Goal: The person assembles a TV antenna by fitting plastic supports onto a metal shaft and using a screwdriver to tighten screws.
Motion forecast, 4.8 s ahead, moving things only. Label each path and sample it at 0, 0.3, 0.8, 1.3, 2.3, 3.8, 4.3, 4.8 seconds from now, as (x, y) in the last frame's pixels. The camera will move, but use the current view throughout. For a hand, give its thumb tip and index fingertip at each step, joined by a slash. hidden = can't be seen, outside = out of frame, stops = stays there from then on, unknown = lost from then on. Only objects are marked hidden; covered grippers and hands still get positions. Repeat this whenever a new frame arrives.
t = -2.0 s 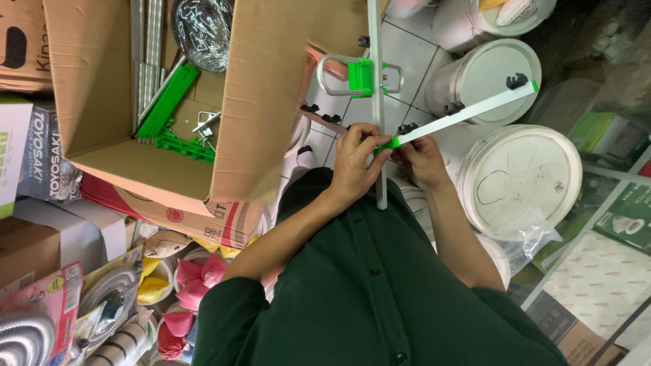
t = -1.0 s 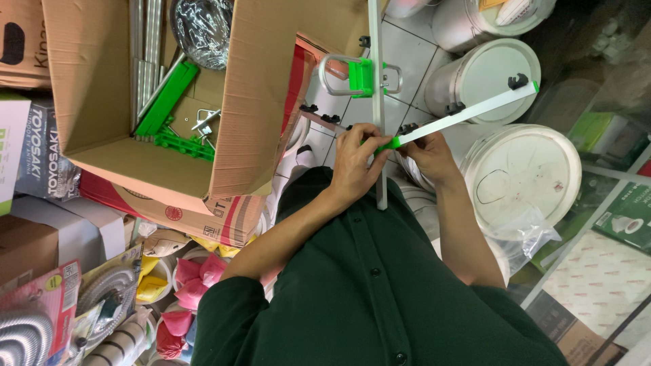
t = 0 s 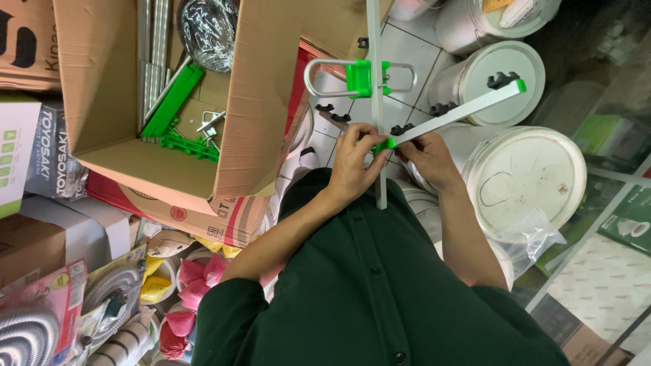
metal TV antenna with green and black plastic supports: (377, 107) (374, 106) (373, 105) (372, 105) (358, 88) (365, 94) (364, 100) (364, 101)
left hand: (386, 153)/(385, 137) (384, 151)/(379, 135) (384, 150)/(377, 135) (382, 150)/(375, 136) (360, 142)/(352, 128) (365, 143)/(360, 131) stops
right hand: (399, 143)/(393, 144) (397, 141)/(394, 139) (397, 139)/(393, 140) (396, 144)/(394, 141) (396, 59)/(398, 53) (381, 134)/(379, 130) (379, 134)/(381, 134) (384, 140)/(385, 134)

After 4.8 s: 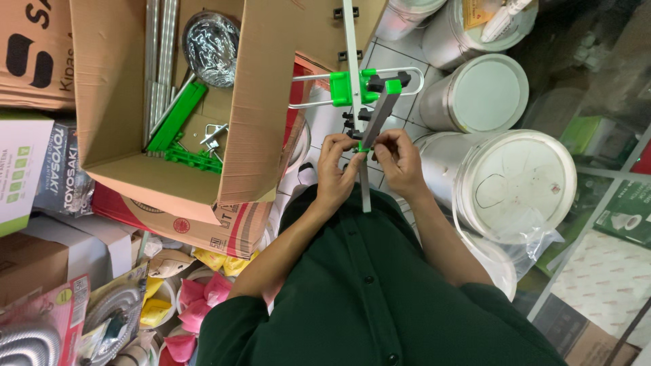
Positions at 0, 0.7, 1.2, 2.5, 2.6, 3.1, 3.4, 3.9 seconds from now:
metal TV antenna with green and black plastic supports: (357, 111) (355, 110) (355, 110) (385, 99) stops
left hand: (363, 154)/(357, 143) (361, 153)/(356, 140) (359, 153)/(355, 141) (342, 39)/(341, 31) (343, 39)/(341, 31) (348, 32)/(346, 29) (347, 39)/(346, 26) (366, 133)/(366, 135)
right hand: (378, 147)/(379, 142) (370, 145)/(370, 143) (372, 146)/(373, 141) (388, 164)/(394, 133) (388, 166)/(393, 131) (389, 164)/(394, 129) (388, 163)/(394, 130) (389, 156)/(402, 126)

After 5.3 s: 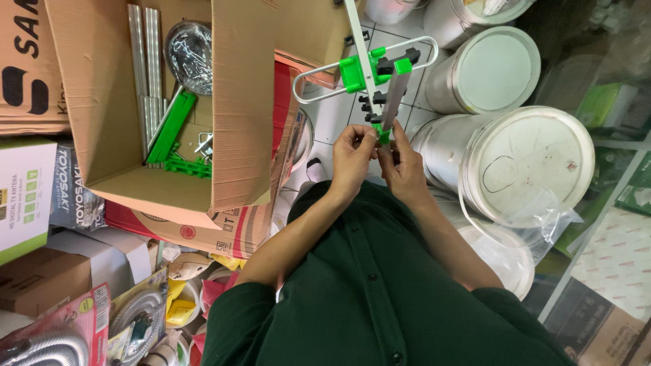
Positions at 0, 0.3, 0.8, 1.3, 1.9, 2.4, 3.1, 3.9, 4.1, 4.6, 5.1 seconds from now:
metal TV antenna with green and black plastic supports: (372, 94) (372, 93) (370, 93) (369, 93) (366, 95) (363, 94) (361, 99) (362, 101) (361, 101) (351, 103) (349, 105)
left hand: (372, 131)/(374, 135) (371, 132)/(373, 135) (371, 132)/(372, 134) (370, 135)/(371, 135) (372, 154)/(373, 130) (370, 154)/(373, 130) (363, 137)/(363, 134) (364, 139)/(363, 136) (363, 141)/(361, 136) (352, 144)/(352, 139) (350, 146)/(348, 142)
right hand: (380, 149)/(393, 115) (380, 149)/(392, 114) (379, 150)/(389, 116) (375, 149)/(387, 115) (376, 152)/(387, 115) (375, 151)/(386, 116) (367, 154)/(377, 118) (368, 156)/(377, 118) (369, 158)/(377, 120) (360, 164)/(365, 127) (368, 153)/(361, 140)

